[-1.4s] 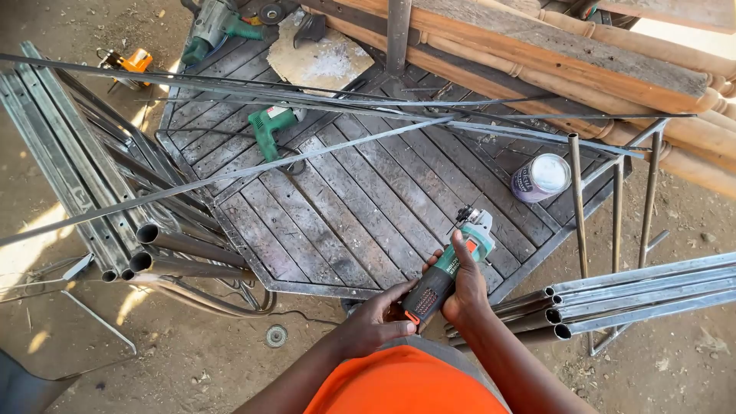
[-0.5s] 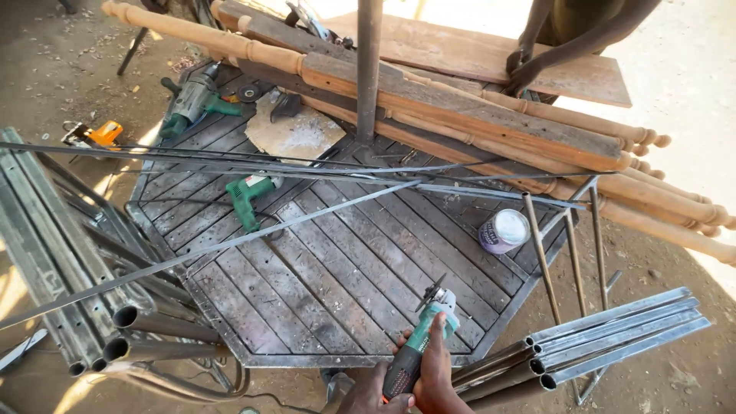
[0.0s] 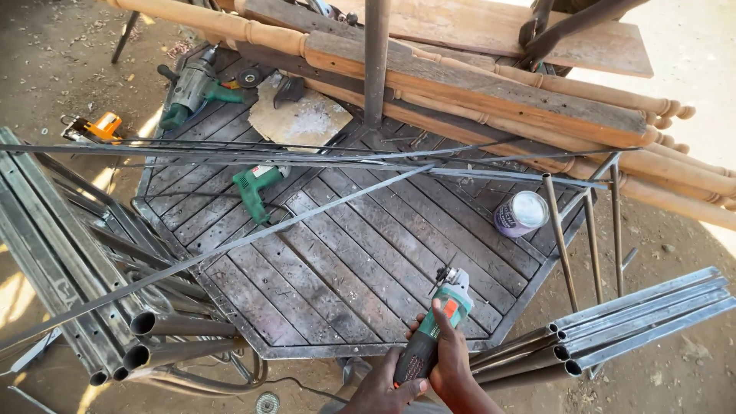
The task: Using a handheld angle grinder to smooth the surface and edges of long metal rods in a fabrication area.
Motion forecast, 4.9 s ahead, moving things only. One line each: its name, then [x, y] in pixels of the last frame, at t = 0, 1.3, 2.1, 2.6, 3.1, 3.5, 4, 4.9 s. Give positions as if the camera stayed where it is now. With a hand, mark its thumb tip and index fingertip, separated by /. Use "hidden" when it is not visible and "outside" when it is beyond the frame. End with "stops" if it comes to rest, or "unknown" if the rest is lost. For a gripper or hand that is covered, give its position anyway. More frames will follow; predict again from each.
teal and grey angle grinder: [434, 325] [500, 361] [455, 336] [428, 340] [444, 352] [482, 351] [473, 345] [459, 316]
long thin flat metal rod: [224, 247] [312, 370] outside outside outside [262, 316] [241, 190] [284, 162]
left hand: [426, 380]/[416, 356] outside outside outside outside outside [213, 177]/[208, 182] [302, 149]/[287, 160]
right hand: [434, 300]/[430, 310] [484, 354]/[488, 355] [448, 360]/[460, 334] [420, 363]/[434, 345] [430, 375]/[441, 356] [464, 371]/[479, 360] [452, 358]/[467, 350] [432, 326]/[450, 324]

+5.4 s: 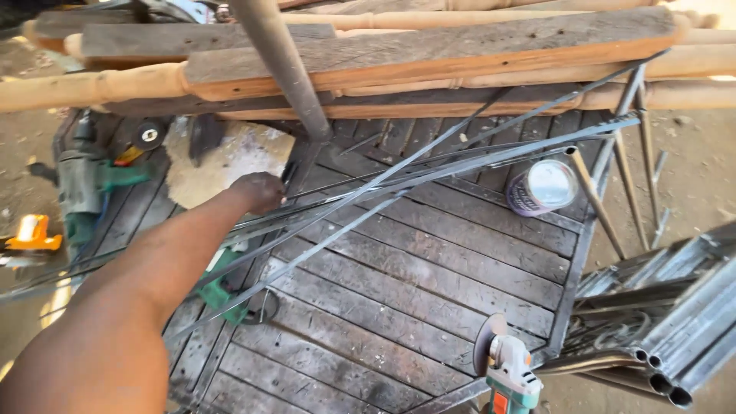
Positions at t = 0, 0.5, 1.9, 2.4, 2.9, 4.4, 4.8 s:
teal and grey angle grinder: [509, 369] [505, 366] [557, 403] [568, 395] [512, 367] [464, 353] [475, 320]
long thin flat metal rod: [282, 200] [284, 210] hidden hidden outside outside outside
left hand: [282, 193]/[280, 197] [285, 207]/[292, 199] unknown

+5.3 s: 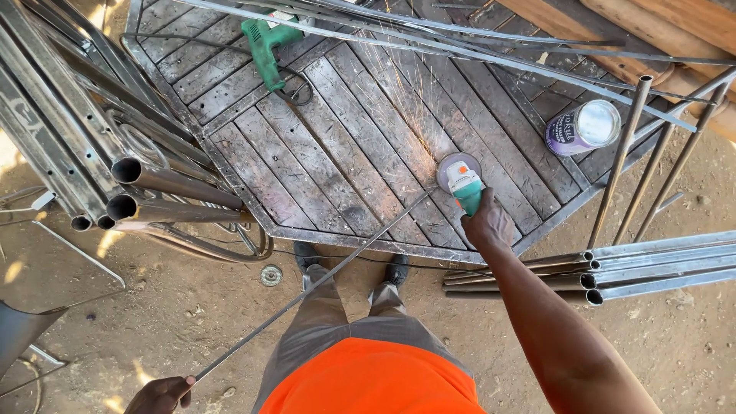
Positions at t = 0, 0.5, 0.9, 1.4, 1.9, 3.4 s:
teal and grey angle grinder: [466, 191] [431, 221] [407, 244] [457, 195] [424, 224] [445, 198]
right hand: [467, 220]/[483, 201] [443, 243]/[450, 219] [422, 267]/[424, 238] [462, 224]/[475, 205] [437, 245]/[442, 222] [456, 221]/[464, 201]

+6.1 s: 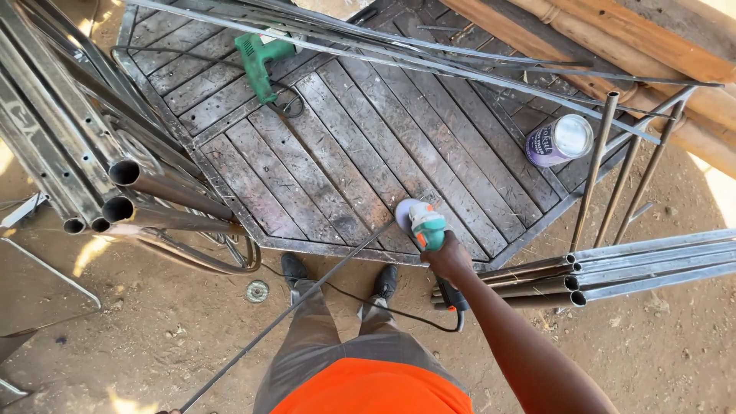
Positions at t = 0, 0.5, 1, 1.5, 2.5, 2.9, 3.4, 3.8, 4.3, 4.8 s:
teal and grey angle grinder: [430, 235] [434, 231] [435, 229] [401, 264] [420, 263] [434, 241] [432, 207] [410, 216] [401, 215] [398, 216]
long thin flat metal rod: hidden hidden [268, 332] [182, 409] [175, 372] [209, 344] [241, 329] [239, 328] [239, 326] [245, 324]
right hand: [420, 257]/[436, 245] [423, 253]/[441, 240] [425, 256]/[440, 243] [401, 294]/[406, 280] [403, 292]/[417, 278] [423, 267]/[444, 246] [432, 234]/[447, 214] [420, 242]/[428, 221] [412, 239]/[418, 219] [411, 241]/[417, 219]

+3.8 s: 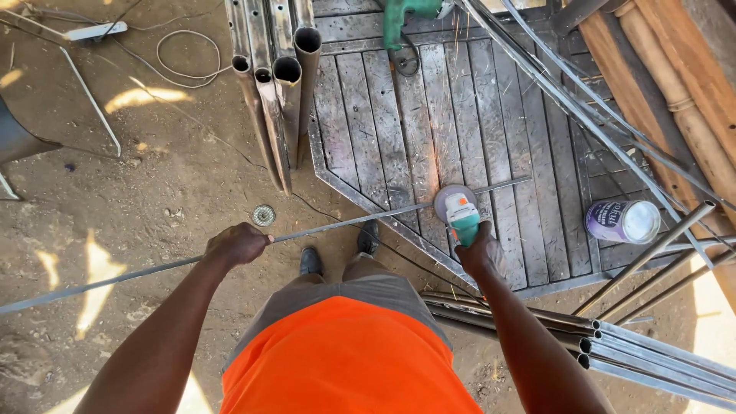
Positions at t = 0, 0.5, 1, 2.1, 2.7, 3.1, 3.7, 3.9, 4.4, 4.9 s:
teal and grey angle grinder: [462, 221] [454, 216] [452, 215] [422, 230] [443, 217] [460, 210] [480, 207] [445, 216] [438, 221] [410, 231]
left hand: [263, 247]/[266, 254] [266, 241]/[264, 250] [269, 245]/[269, 255] [276, 247]/[274, 263] stops
right hand: [460, 248]/[476, 233] [454, 242]/[468, 227] [453, 243]/[468, 226] [427, 258]/[439, 240] [445, 246]/[457, 229] [459, 239]/[474, 221] [474, 236]/[489, 222] [446, 245]/[457, 230] [438, 252]/[450, 237] [413, 263]/[424, 245]

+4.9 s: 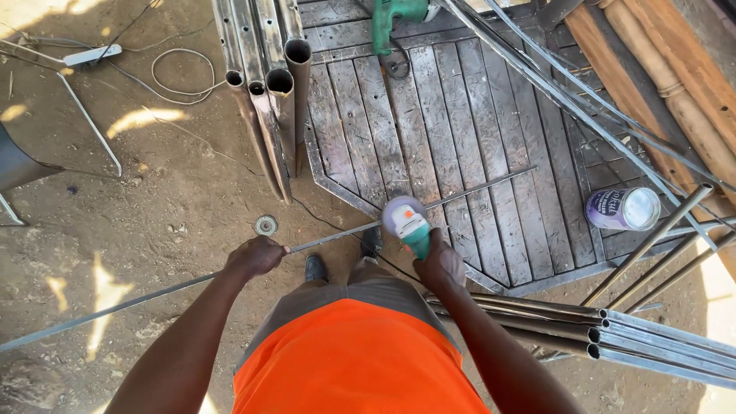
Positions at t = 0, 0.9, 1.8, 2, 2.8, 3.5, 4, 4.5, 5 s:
teal and grey angle grinder: [412, 231] [371, 246] [438, 219] [479, 212] [418, 218] [393, 228] [426, 213] [515, 182] [477, 205]
long thin flat metal rod: [284, 252] [288, 250] [282, 253] [282, 254] [287, 252] [291, 254] [274, 257] [293, 252] [309, 248]
left hand: [283, 254]/[280, 270] [293, 250]/[290, 265] [287, 253]/[282, 272] [285, 254]/[279, 272] [288, 253]/[282, 270] [290, 250]/[284, 270] [265, 261]/[255, 275] [229, 281]/[215, 292] [234, 281]/[224, 301]
right hand: [417, 262]/[426, 244] [383, 276]/[390, 250] [438, 252]/[452, 233] [473, 241]/[489, 228] [428, 250]/[437, 232] [408, 259]/[410, 231] [440, 242]/[444, 223] [511, 208]/[528, 197] [472, 232]/[489, 218]

